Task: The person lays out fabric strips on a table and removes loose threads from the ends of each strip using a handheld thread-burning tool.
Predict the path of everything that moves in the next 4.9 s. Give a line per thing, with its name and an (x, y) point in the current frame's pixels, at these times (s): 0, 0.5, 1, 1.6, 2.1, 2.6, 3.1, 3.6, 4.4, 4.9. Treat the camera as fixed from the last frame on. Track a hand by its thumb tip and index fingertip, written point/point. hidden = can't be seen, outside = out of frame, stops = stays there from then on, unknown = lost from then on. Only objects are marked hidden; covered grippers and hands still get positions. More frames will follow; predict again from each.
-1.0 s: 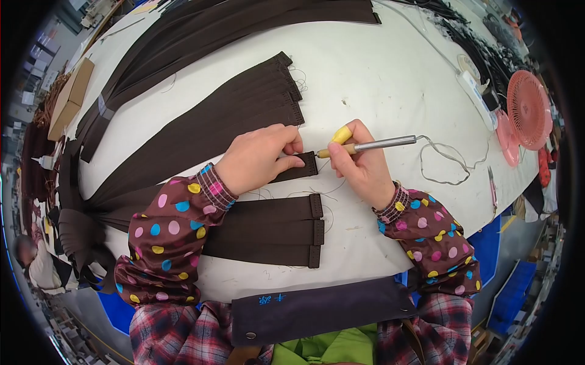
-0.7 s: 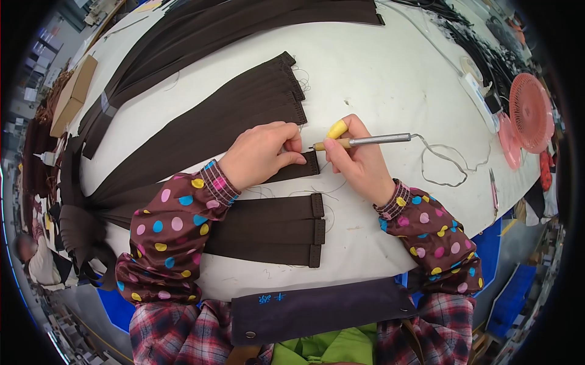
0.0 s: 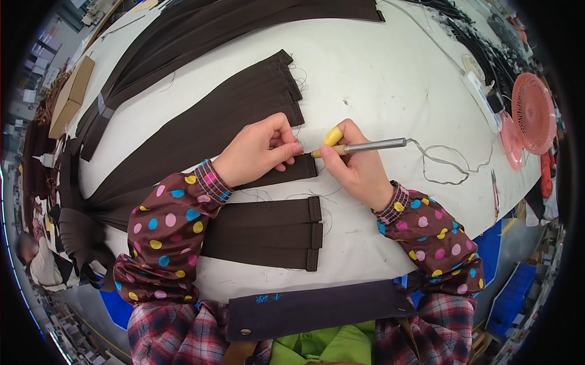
right hand: (321, 150)/(333, 147) (321, 150)/(334, 146) (322, 147)/(334, 145) (340, 154)/(351, 150) (335, 170)/(348, 166) (328, 173)/(343, 168) (327, 174)/(342, 168) (331, 170)/(344, 165) stops

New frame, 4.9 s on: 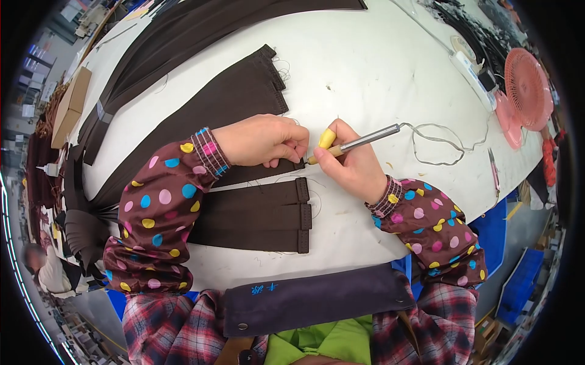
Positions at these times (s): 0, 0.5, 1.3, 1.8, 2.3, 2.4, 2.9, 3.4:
left hand: (298, 158)/(293, 155) (297, 155)/(292, 153) (292, 145)/(288, 143) (292, 140)/(285, 139) (293, 140)/(285, 140) (293, 140)/(285, 140) (299, 148)/(296, 138) (293, 133)/(286, 135)
right hand: (314, 152)/(328, 150) (311, 154)/(325, 151) (311, 149)/(325, 146) (305, 142)/(320, 139) (305, 142)/(318, 137) (306, 141)/(319, 136) (318, 134)/(331, 134) (308, 142)/(322, 138)

